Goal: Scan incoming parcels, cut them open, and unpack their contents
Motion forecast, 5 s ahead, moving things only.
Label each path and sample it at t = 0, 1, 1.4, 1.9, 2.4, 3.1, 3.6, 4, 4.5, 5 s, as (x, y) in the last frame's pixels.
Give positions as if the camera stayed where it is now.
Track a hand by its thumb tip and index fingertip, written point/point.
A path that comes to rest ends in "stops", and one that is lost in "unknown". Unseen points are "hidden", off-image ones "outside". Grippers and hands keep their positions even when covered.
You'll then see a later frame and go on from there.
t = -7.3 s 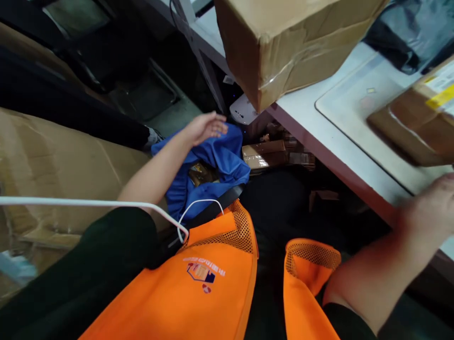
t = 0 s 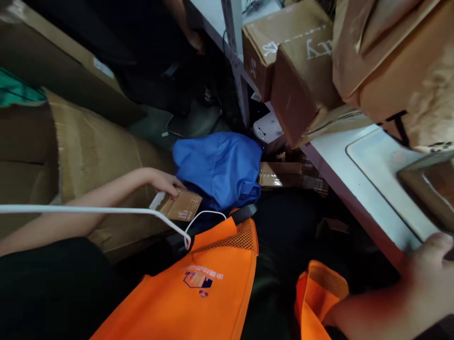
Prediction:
small taped cardboard box: hidden outside (451, 214) (436, 216) (432, 210) (450, 223) outside outside outside outside

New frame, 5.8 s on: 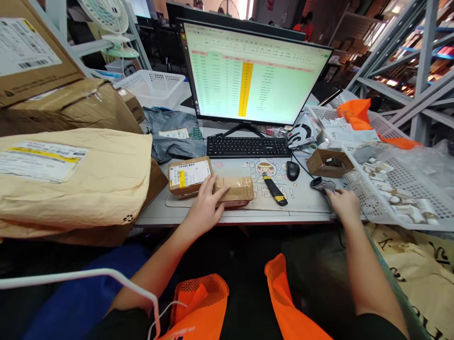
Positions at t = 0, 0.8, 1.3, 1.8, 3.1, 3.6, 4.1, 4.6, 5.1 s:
small taped cardboard box: (233, 191) (231, 189) (232, 189) (235, 188) (232, 190) (242, 199) (244, 198) (245, 197) (246, 186)
black and yellow utility knife: (275, 191) (275, 191) (281, 198) (259, 215) (283, 198) (287, 209) (272, 221) (269, 216) (289, 200)
left hand: (224, 202)/(230, 187) (242, 204)/(241, 193) (239, 205)/(241, 189) (236, 205)/(241, 188) (226, 208)/(239, 192) (230, 201)/(244, 184) (249, 217)/(248, 189) (245, 212)/(246, 189) (246, 193)/(255, 179)
right hand: (324, 188)/(327, 190) (268, 157)/(272, 153) (282, 207)/(279, 194) (263, 222)/(259, 210) (285, 206)/(284, 196) (288, 217)/(286, 204) (277, 230)/(272, 218) (278, 219)/(274, 209) (290, 210)/(287, 198)

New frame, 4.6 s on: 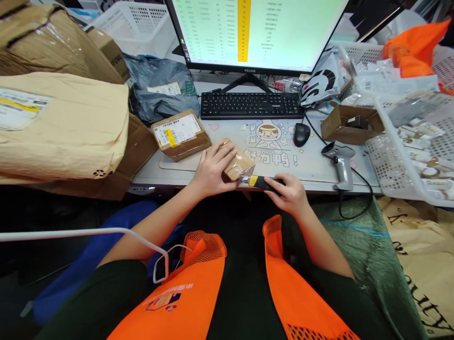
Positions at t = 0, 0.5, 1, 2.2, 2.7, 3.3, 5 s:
small taped cardboard box: (236, 161) (237, 150) (233, 147) (240, 160) (239, 161) (236, 154) (225, 159)
black and yellow utility knife: (262, 183) (287, 168) (256, 175) (264, 175) (272, 166) (290, 166) (290, 166)
left hand: (235, 178)/(238, 153) (237, 157)/(249, 142) (241, 164)/(239, 151) (246, 176)/(243, 149) (247, 177)/(241, 148) (245, 173)/(239, 153) (211, 142)/(210, 146)
right hand: (272, 186)/(269, 176) (286, 178)/(286, 165) (263, 182)/(260, 170) (270, 185)/(268, 171) (280, 170)/(280, 162) (253, 169)/(249, 153) (228, 172)/(229, 164)

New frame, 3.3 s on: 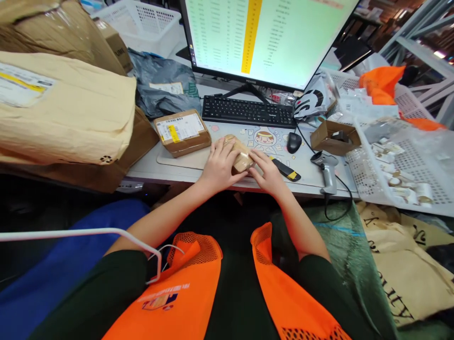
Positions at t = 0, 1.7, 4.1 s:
small taped cardboard box: (237, 155) (226, 158) hidden
left hand: (244, 173)/(240, 154) (214, 141)/(212, 145) unknown
right hand: (251, 169)/(248, 155) (230, 170)/(230, 163) (328, 236)/(332, 227)

